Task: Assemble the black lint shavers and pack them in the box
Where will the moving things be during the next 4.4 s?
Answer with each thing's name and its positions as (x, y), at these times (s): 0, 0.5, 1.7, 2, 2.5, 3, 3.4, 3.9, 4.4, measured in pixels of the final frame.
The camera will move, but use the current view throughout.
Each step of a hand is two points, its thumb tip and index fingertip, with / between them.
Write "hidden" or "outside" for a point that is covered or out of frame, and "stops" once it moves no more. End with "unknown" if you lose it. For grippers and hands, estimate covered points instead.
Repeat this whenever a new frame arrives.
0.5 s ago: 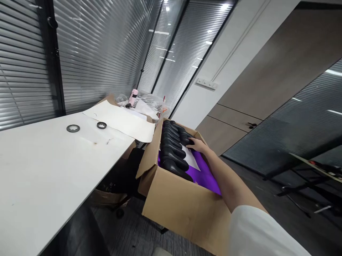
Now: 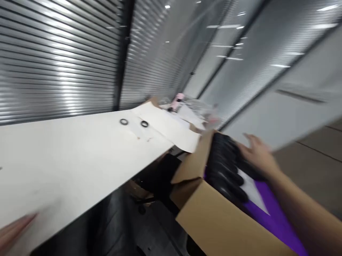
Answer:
black lint shaver with metal mesh head: hidden hidden hidden hidden (6, 174) (7, 173) (6, 170) (4, 165) (14, 166)
black ring cap: (144, 124) (144, 124) (144, 124) (144, 124) (144, 124) (144, 124) (144, 123) (128, 113) (47, 142)

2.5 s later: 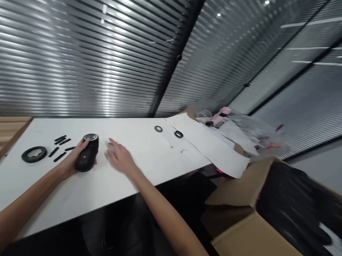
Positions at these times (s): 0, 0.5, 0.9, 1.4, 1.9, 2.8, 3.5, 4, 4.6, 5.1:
black lint shaver with metal mesh head: (87, 153) (83, 150) (79, 146) (75, 144) (83, 145) (91, 148) (95, 151) (95, 154) (92, 158) (92, 156)
black ring cap: (178, 134) (178, 134) (179, 134) (166, 122) (104, 136) (101, 140) (102, 146) (105, 149) (108, 151) (105, 150)
left hand: (92, 140)/(94, 143) (89, 135)/(100, 146) (87, 131)/(97, 139) (84, 130)/(93, 135) (86, 131)/(94, 135) (93, 136)/(98, 136) (93, 138)/(102, 139) (100, 143)/(104, 141) (101, 142)/(106, 142) (99, 140)/(104, 143)
right hand: (107, 151)/(108, 139) (153, 123)/(152, 124) (176, 128)/(178, 132) (161, 118)/(165, 125) (100, 125)/(100, 127) (97, 132)/(96, 138) (100, 133)/(91, 135) (100, 138)/(89, 134) (100, 139)/(87, 140) (99, 140)/(88, 140)

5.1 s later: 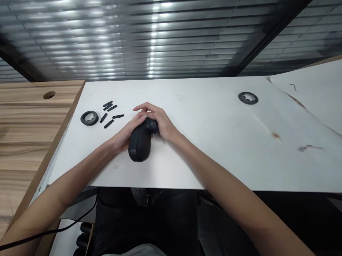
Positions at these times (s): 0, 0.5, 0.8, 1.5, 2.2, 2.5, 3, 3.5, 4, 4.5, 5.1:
black lint shaver with metal mesh head: (141, 141) (140, 138) (143, 136) (145, 142) (146, 129) (145, 128) (146, 130) (146, 130) (145, 130) (143, 127) (145, 129)
black ring cap: (152, 126) (152, 122) (152, 119) (158, 125) (163, 119) (165, 119) (164, 121) (163, 120) (162, 120) (160, 118) (167, 119)
left hand: (147, 113)/(152, 117) (146, 113)/(150, 113) (145, 110)/(151, 109) (148, 118)/(147, 106) (152, 128)/(143, 102) (151, 127)/(144, 104) (154, 124)/(146, 103) (153, 122)/(144, 104) (152, 121)/(145, 104) (147, 118)/(139, 104) (153, 124)/(146, 105)
right hand: (147, 113)/(134, 112) (145, 108)/(134, 100) (155, 88)/(140, 99) (143, 108)/(133, 102) (157, 105)/(146, 94) (155, 93)/(143, 106) (157, 94)/(146, 110) (157, 98)/(147, 115) (155, 99)/(145, 114) (152, 107)/(141, 99) (159, 106)/(145, 98)

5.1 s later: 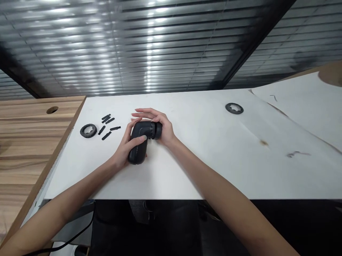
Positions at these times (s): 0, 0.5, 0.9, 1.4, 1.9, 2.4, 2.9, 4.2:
black ring cap: (159, 130) (158, 132) (156, 133) (154, 134) (147, 134) (148, 135) stops
left hand: (146, 135)/(140, 118) (149, 142)/(144, 125) (147, 138)/(144, 124) (144, 134)/(145, 120) unknown
right hand: (152, 119)/(139, 112) (145, 109)/(136, 125) unknown

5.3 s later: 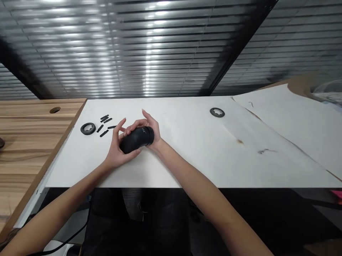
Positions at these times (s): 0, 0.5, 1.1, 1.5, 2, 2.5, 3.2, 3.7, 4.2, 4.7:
black lint shaver with metal mesh head: (135, 139) (136, 143) (129, 140) (127, 137) (126, 133) (131, 121) (138, 122) (140, 119) (154, 131) (154, 132)
black ring cap: (150, 135) (149, 140) (143, 133) (139, 129) (134, 123) (140, 113) (146, 114) (148, 127) (157, 146) (151, 145)
left hand: (141, 149)/(126, 118) (139, 155)/(136, 124) (133, 136)/(136, 121) (126, 122)/(137, 134) (130, 132)/(125, 122) (135, 119)/(135, 117) (140, 117)/(141, 115) (144, 124)/(138, 115) (145, 135)/(156, 138) (147, 137)/(156, 131)
right hand: (141, 105)/(133, 129) (134, 118)/(132, 134) (141, 111)/(133, 126) (136, 109)/(130, 121) (130, 112)/(134, 126) (141, 109)/(139, 108) (144, 107)/(144, 109) (147, 105)/(141, 108) (160, 101)/(154, 115) (166, 103)/(159, 115)

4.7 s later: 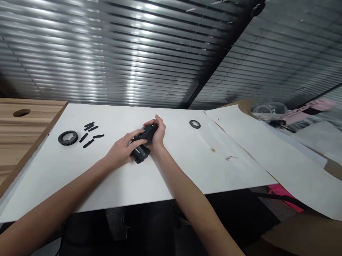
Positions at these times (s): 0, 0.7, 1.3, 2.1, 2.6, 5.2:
black lint shaver with metal mesh head: (144, 142) (123, 124) (129, 125) (120, 121) (122, 123) (125, 125)
black ring cap: (141, 156) (116, 126) (122, 127) (113, 123) (115, 125) (116, 118)
dark lint compartment cover: hidden (153, 131) (143, 136) (144, 125) (164, 124) (133, 130)
left hand: (137, 147)/(146, 141) (131, 131)/(121, 122) (136, 132)/(126, 124) (129, 126)/(119, 121) (131, 130)/(120, 124) (127, 121)/(121, 120)
right hand: (156, 114)/(149, 125) (169, 106)/(160, 122) (147, 109)/(148, 123) (144, 114)/(147, 115) (164, 107)/(162, 116) (124, 126)/(126, 120)

